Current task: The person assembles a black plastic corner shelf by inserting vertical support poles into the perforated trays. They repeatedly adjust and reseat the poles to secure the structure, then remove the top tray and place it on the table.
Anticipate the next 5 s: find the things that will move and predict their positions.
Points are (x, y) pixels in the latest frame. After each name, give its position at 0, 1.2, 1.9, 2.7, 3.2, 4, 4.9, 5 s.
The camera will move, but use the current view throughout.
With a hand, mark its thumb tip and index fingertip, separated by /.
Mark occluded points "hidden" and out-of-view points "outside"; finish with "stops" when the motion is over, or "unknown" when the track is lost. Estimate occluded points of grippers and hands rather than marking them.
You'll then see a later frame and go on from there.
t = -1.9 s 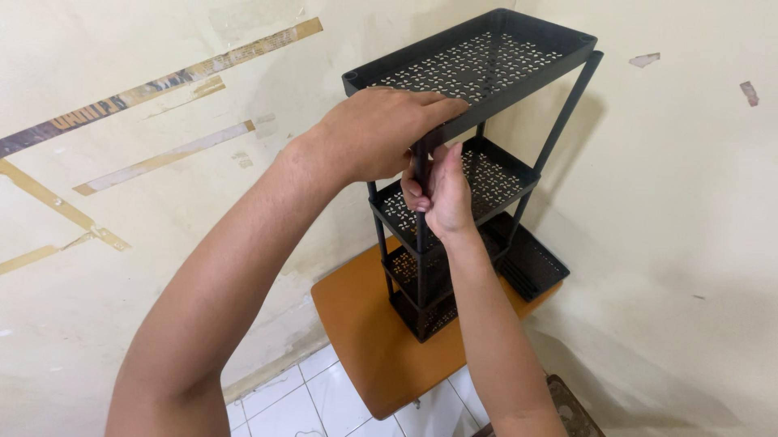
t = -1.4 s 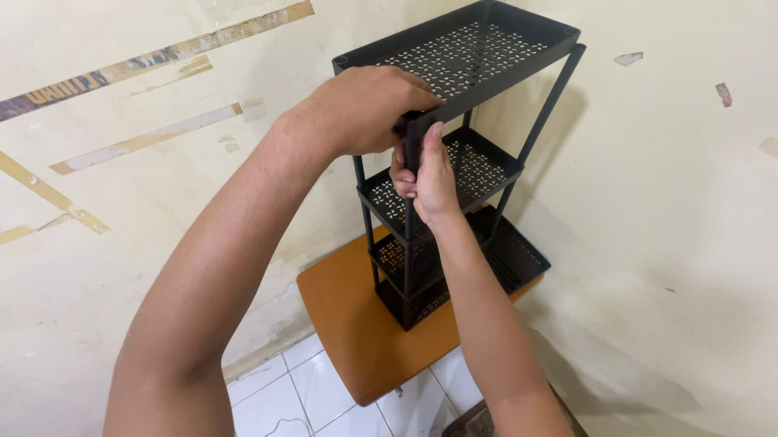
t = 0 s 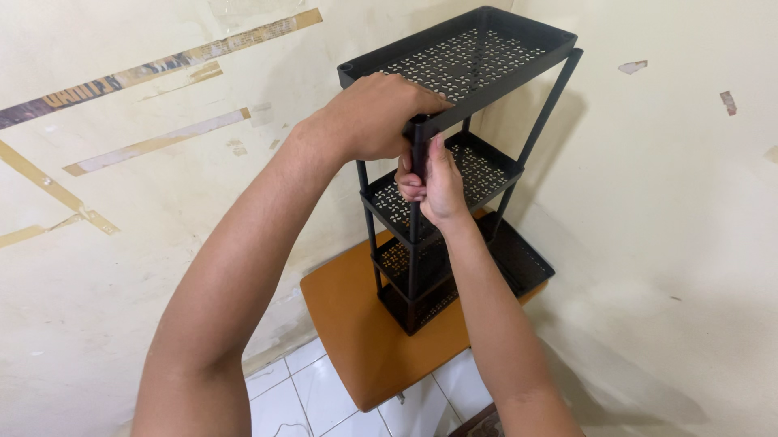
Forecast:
left hand: (397, 152)/(445, 107) (398, 151)/(439, 111) (399, 150)/(434, 119) (400, 154)/(439, 122) (399, 155)/(437, 120) (400, 152)/(438, 120) (410, 138)/(431, 123) (409, 139)/(430, 124)

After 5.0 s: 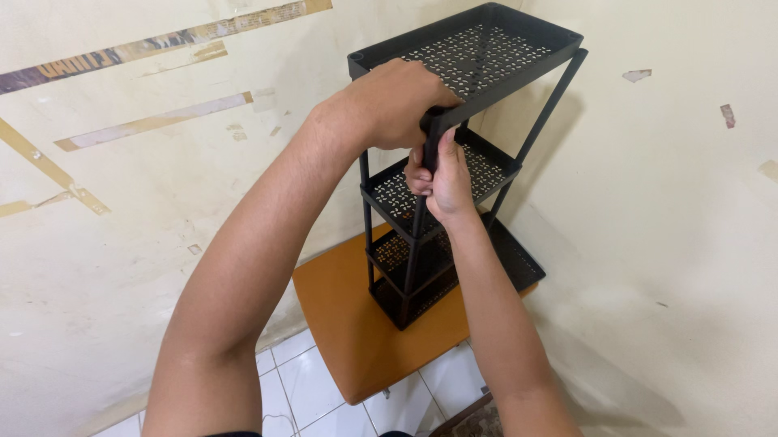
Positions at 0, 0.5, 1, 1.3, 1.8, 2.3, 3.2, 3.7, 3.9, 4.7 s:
black plastic tiered shelf rack: (445, 181) (445, 182) (445, 180) (446, 181) (445, 181) (444, 180) (447, 182) (440, 183) (433, 183) (423, 181)
left hand: (419, 132)/(441, 118) (418, 135)/(443, 115) (417, 135)/(443, 118) (417, 135)/(438, 121) (414, 135)/(443, 116) (415, 134)/(450, 108) (415, 133)/(446, 109) (409, 127)/(447, 79) (395, 128)/(390, 68) (391, 118)/(437, 150)
right hand: (456, 129)/(420, 158) (455, 129)/(421, 158) (452, 129)/(421, 159) (453, 128)/(422, 159) (464, 127)/(421, 159) (458, 128)/(420, 159) (452, 128)/(418, 158) (445, 129)/(413, 156) (434, 137)/(418, 151) (437, 119)/(403, 89)

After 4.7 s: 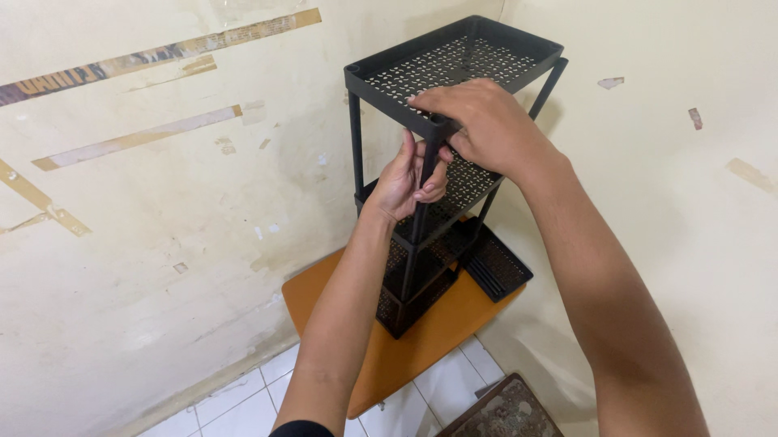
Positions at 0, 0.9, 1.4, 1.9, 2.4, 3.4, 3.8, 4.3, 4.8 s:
black plastic tiered shelf rack: (435, 188) (434, 185) (432, 185) (429, 186) (430, 187) (420, 190) (415, 187) (420, 184) (430, 190)
left hand: (402, 128)/(447, 158) (402, 122)/(429, 172) (404, 121)/(430, 172) (405, 124)/(428, 173) (405, 122)/(429, 169) (412, 123)/(434, 169) stops
right hand: (448, 128)/(417, 101) (448, 121)/(421, 108) (443, 121)/(417, 102) (446, 120)/(418, 109) (448, 119)/(416, 102) (434, 119)/(414, 103) (433, 120)/(419, 100) (437, 118)/(422, 105) (439, 120)/(422, 102)

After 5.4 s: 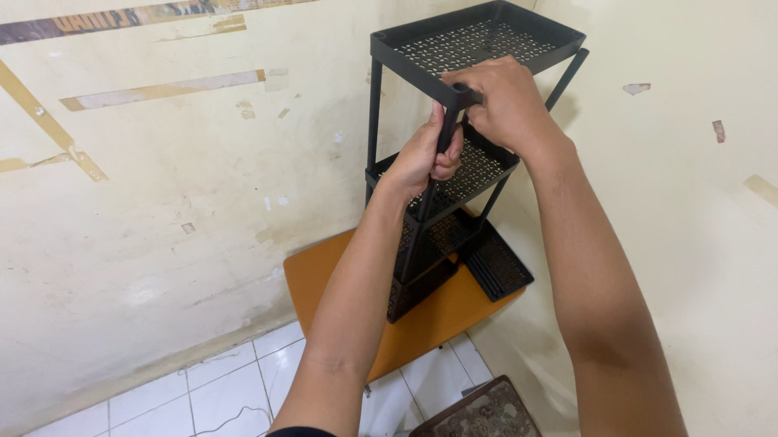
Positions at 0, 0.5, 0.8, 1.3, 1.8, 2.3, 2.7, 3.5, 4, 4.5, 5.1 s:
black plastic tiered shelf rack: (445, 174) (445, 171) (443, 171) (440, 172) (439, 173) (439, 172) (440, 172) (446, 178) (461, 176) stops
left hand: (431, 99)/(446, 151) (434, 102)/(450, 153) (433, 102)/(450, 155) (436, 102)/(450, 156) (434, 100)/(450, 155) (435, 100)/(449, 154) (438, 102)/(456, 154) (435, 131)/(482, 75) (454, 129)/(485, 98) (458, 128)/(489, 96) (461, 119)/(489, 93)
right hand: (468, 99)/(442, 86) (464, 100)/(443, 79) (466, 101)/(443, 83) (468, 102)/(446, 84) (473, 101)/(444, 78) (467, 104)/(444, 80) (459, 99)/(446, 83) (507, 130)/(456, 138) (498, 120)/(455, 151) (495, 118)/(458, 155) (501, 112)/(461, 155)

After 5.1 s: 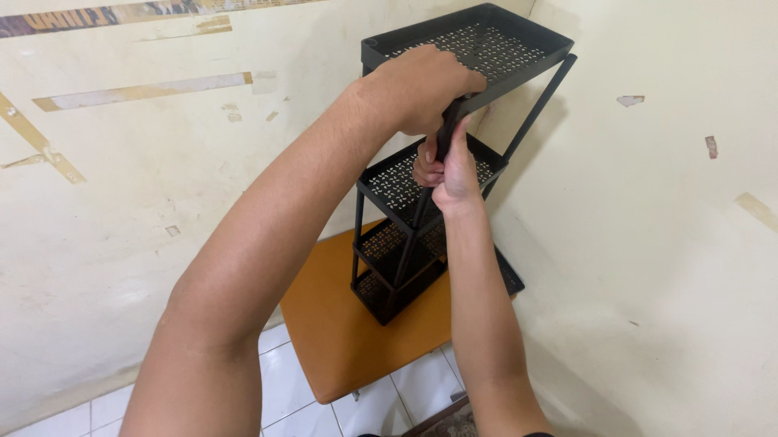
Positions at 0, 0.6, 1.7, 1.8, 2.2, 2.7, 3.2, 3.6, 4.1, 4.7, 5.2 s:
black plastic tiered shelf rack: (434, 176) (435, 178) (432, 178) (429, 176) (428, 171) (429, 169) (412, 167) (406, 170) (415, 174) (427, 183) (427, 183)
left hand: (435, 122)/(464, 96) (433, 110)/(461, 94) (437, 110)/(445, 77) (440, 113)/(444, 45) (373, 144)/(335, 101) (367, 171)/(368, 167) (359, 180)/(361, 173) (362, 192)/(361, 180) (387, 214)/(381, 199) (427, 237)/(416, 229) (438, 243)/(432, 229)
right hand: (477, 116)/(438, 158) (477, 114)/(441, 162) (442, 143)/(428, 160) (415, 166)/(419, 172) (406, 205)/(410, 207) (411, 206)/(409, 206) (415, 209)/(414, 206) (427, 212)/(427, 203) (457, 214)/(453, 204) (483, 214)/(476, 200) (485, 210)/(480, 194)

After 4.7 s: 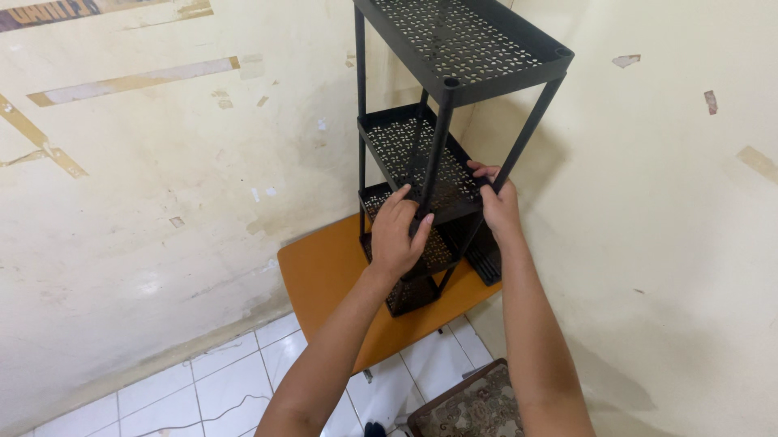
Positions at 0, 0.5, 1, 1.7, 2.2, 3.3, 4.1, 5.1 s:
black plastic tiered shelf rack: (427, 161) (426, 162) (424, 161) (427, 160) (427, 162) (442, 164) (444, 162) (438, 161)
left hand: (429, 216)/(418, 209) (441, 222)/(434, 208) (443, 220)/(441, 205) (435, 205)/(436, 201) (434, 203)/(434, 202) (474, 108)/(506, 69) (471, 126)/(500, 77) (462, 125)/(473, 98)
right hand: (484, 190)/(477, 176) (487, 186)/(480, 170) (488, 179)/(482, 165) (509, 169)/(526, 156) (505, 120)/(456, 127) (502, 103)/(462, 132) stops

